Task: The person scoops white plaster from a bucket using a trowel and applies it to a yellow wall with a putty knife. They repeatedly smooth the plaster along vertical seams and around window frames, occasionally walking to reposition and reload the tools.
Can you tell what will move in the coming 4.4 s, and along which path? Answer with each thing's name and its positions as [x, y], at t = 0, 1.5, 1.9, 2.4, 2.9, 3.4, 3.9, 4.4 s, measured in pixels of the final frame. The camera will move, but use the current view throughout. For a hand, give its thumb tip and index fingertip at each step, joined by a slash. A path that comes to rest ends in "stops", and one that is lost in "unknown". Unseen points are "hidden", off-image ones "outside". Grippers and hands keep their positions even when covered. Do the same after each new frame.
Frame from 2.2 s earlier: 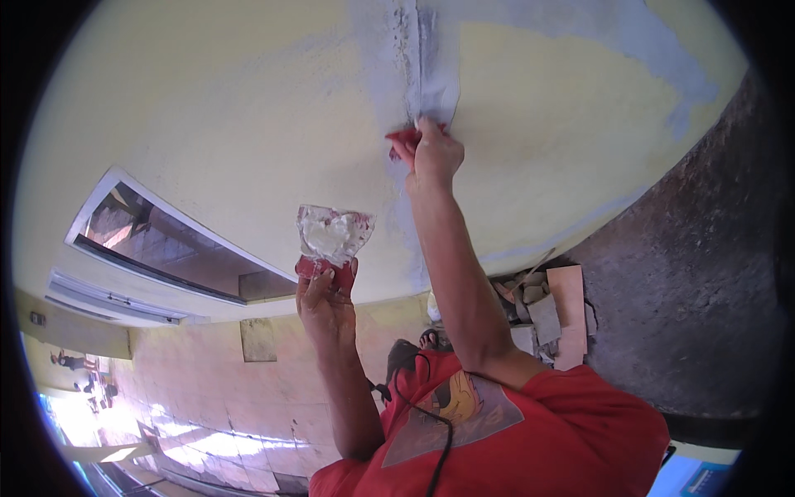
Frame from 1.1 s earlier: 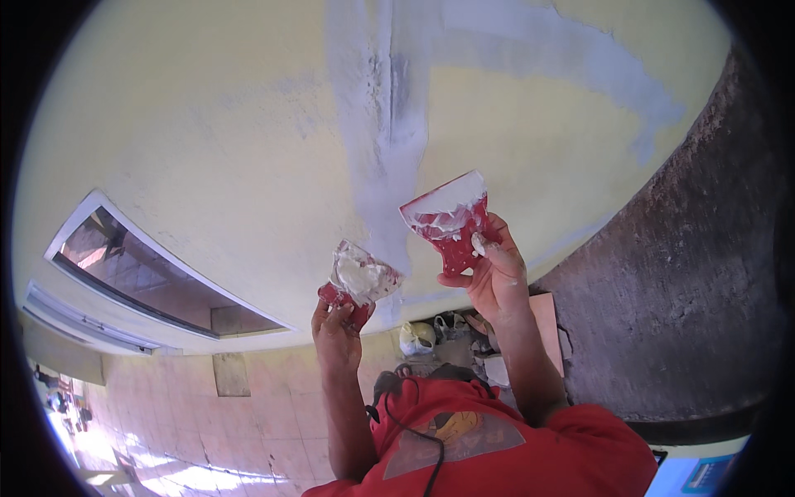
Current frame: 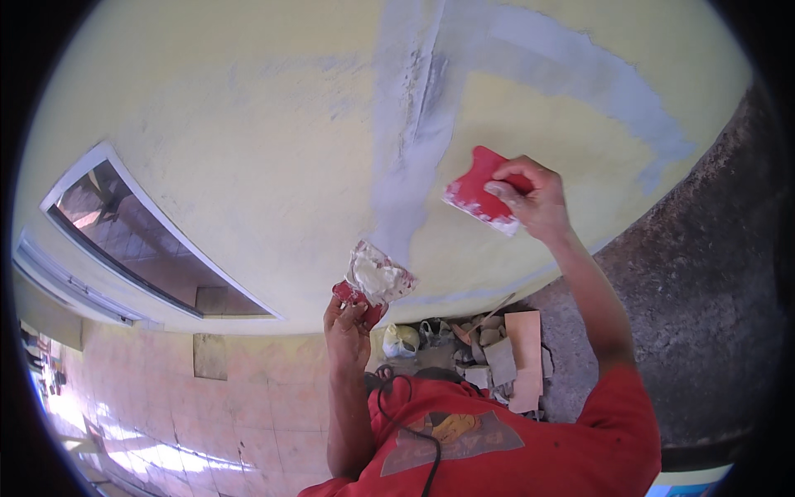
red plastic putty scraper: [370, 282] [386, 262] [379, 260] [368, 295] [383, 309] [389, 282] stops
red plastic putty scraper: [484, 190] [411, 308] [402, 247] [430, 131] [404, 141] [385, 262] [385, 148] hidden
left hand: [362, 306]/[358, 282] [388, 299]/[366, 276] [398, 282]/[369, 262] [376, 319]/[352, 301] [386, 330]/[367, 313] [393, 304]/[371, 287] stops
right hand: [493, 189]/[494, 166] [443, 325]/[431, 308] [435, 264]/[427, 245] [483, 175]/[466, 151] [440, 140]/[445, 119] [411, 267]/[405, 253] [411, 152]/[429, 112] unknown

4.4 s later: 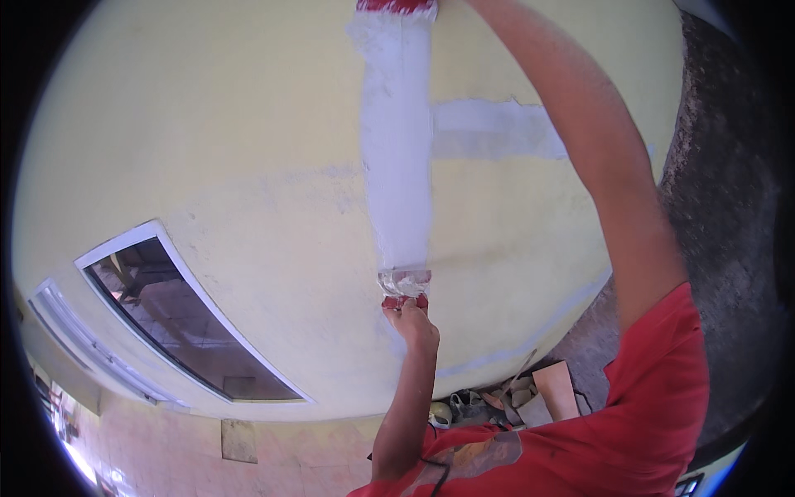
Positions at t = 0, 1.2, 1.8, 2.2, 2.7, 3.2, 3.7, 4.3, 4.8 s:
red plastic putty scraper: [405, 287] [399, 327] [402, 318] [398, 329] [393, 330] [398, 324] [411, 316] [393, 327] [395, 323]
red plastic putty scraper: [396, 6] [398, 103] [429, 237] [441, 295] [424, 154] outside [420, 87] [412, 239] outside
left hand: [413, 298]/[394, 291] [402, 341]/[387, 332] [407, 336]/[391, 324] [404, 344]/[389, 335] [399, 346]/[382, 337] [404, 341]/[389, 334] [417, 337]/[400, 326] [398, 345]/[382, 337] [400, 340]/[388, 339]
right hand: outside [407, 98]/[412, 86] outside [460, 296]/[453, 293] [440, 153]/[439, 146] outside outside [430, 242]/[426, 236] outside

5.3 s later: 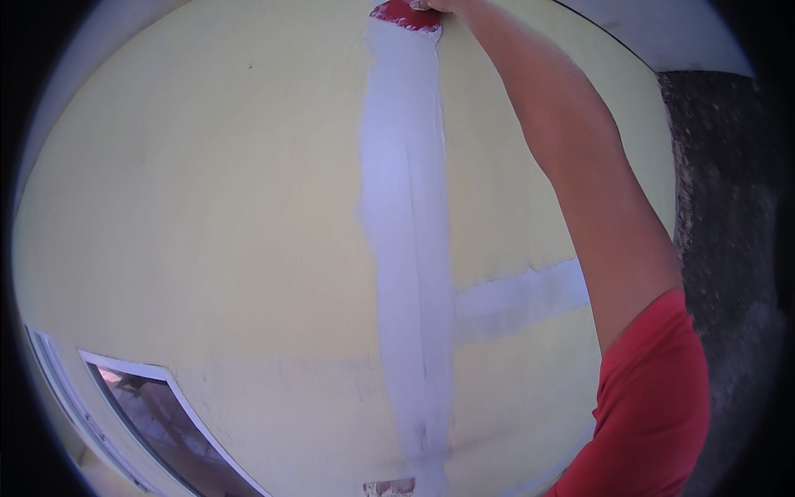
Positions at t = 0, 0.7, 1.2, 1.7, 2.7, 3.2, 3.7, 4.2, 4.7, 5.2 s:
red plastic putty scraper: [389, 488] [404, 492] [403, 496] [499, 454] [525, 437] [527, 440] [528, 443] [536, 450] [533, 463] [512, 449]
red plastic putty scraper: [406, 15] [446, 169] [514, 300] [555, 409] [542, 460] [556, 455] [558, 459] [557, 457] [558, 453] [590, 410]
left hand: outside outside outside [483, 474]/[482, 453] [523, 469]/[515, 447] [530, 472]/[520, 450] [532, 469]/[523, 451] [527, 470]/[523, 450] [525, 472]/[530, 453] [494, 462]/[502, 442]
right hand: [415, 2]/outside [456, 163]/[447, 140] outside [565, 395]/[557, 389] [546, 483]/[543, 466] [559, 481]/[556, 462] [569, 473]/[580, 450] [570, 463]/[570, 456] [569, 456]/[571, 448] [596, 419]/[598, 409]

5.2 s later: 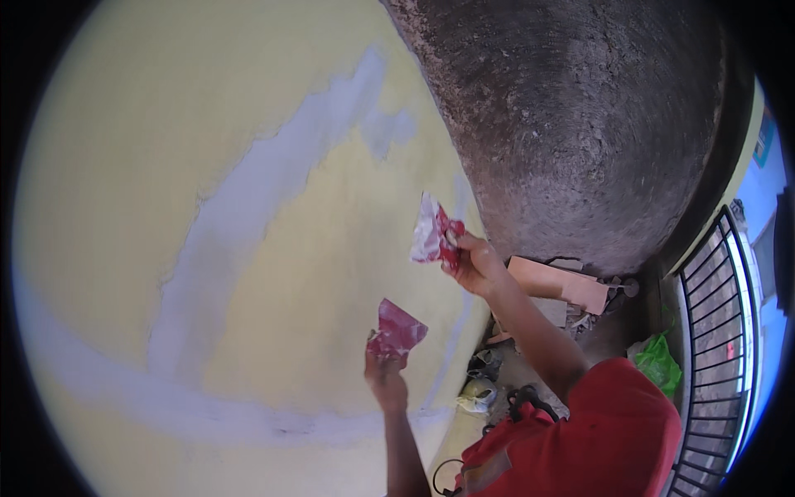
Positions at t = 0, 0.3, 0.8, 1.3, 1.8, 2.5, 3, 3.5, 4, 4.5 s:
red plastic putty scraper: [395, 332] [333, 296] [336, 315] [339, 314] [336, 316] [340, 295] [345, 293] [367, 424] [364, 470] [366, 484]
red plastic putty scraper: [436, 234] [430, 116] [406, 43] [423, 36] [380, 58] [423, 52] [327, 107] [342, 135] [308, 151] [179, 313]
left hand: [393, 358]/[378, 336] [320, 319]/[317, 296] [313, 322]/[319, 306] [302, 320]/[314, 308] [301, 322]/[311, 304] [316, 305]/[322, 291] [322, 308]/[328, 287] [356, 447]/[350, 425] [369, 492]/[350, 476] outside/[353, 491]
right hand: [452, 237]/[445, 226] [445, 121]/[440, 113] [403, 43]/[406, 36] [420, 41]/[423, 40] [381, 68]/[381, 57] [423, 56]/[421, 48] [322, 131]/[327, 103] [336, 135]/[329, 115] [309, 161]/[306, 134] [199, 339]/[183, 301]

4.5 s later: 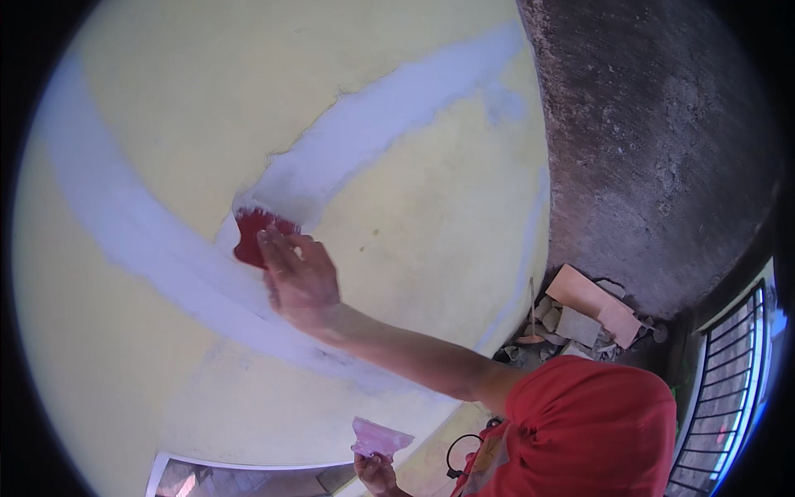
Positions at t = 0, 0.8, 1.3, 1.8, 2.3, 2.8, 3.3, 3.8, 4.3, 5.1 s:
red plastic putty scraper: [378, 441] [371, 463] [371, 472] [354, 425] [383, 322] [444, 352] [438, 341] [461, 335] [466, 353] [409, 432]
red plastic putty scraper: [261, 236] [295, 185] [266, 278] [314, 305] [443, 324] [499, 328] [516, 299] [499, 331] [495, 344] [553, 334]
left hand: [377, 460]/[363, 445] [375, 482]/[356, 466] [376, 490]/[359, 472] [352, 445]/[338, 434] [390, 356]/[370, 342] [437, 371]/[433, 339] [429, 368]/[418, 339] [451, 360]/[446, 343] [447, 387]/[458, 359] [413, 450]/[397, 438]
right hand: [274, 265]/[271, 226] [295, 221]/[299, 188] [291, 304]/[278, 275] [336, 328]/[331, 312] [462, 331]/[448, 318] [526, 343]/[501, 323] [531, 311]/[520, 291] [517, 333]/[505, 325] [515, 335]/[500, 328] [574, 336]/[563, 329]

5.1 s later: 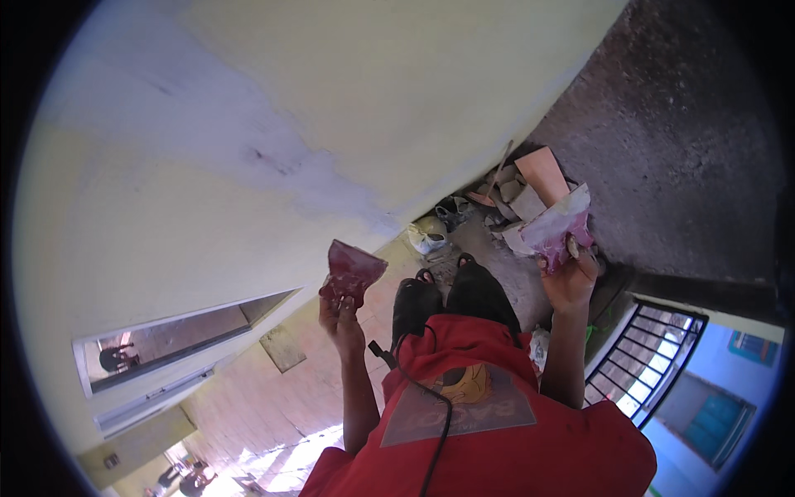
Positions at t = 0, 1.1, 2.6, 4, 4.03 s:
red plastic putty scraper: [350, 273] [362, 279] [327, 321] [319, 329] [316, 335]
red plastic putty scraper: [558, 229] [447, 203] [368, 239] [363, 212] [352, 216]
left hand: [350, 298]/[334, 278] [360, 291]/[352, 281] [328, 336]/[318, 324] [324, 346]/[313, 334] [323, 349]/[312, 338]
right hand: [579, 245]/[570, 229] [451, 208]/[452, 203] [363, 237]/[361, 236] [359, 218]/[354, 217] [349, 220]/[345, 218]

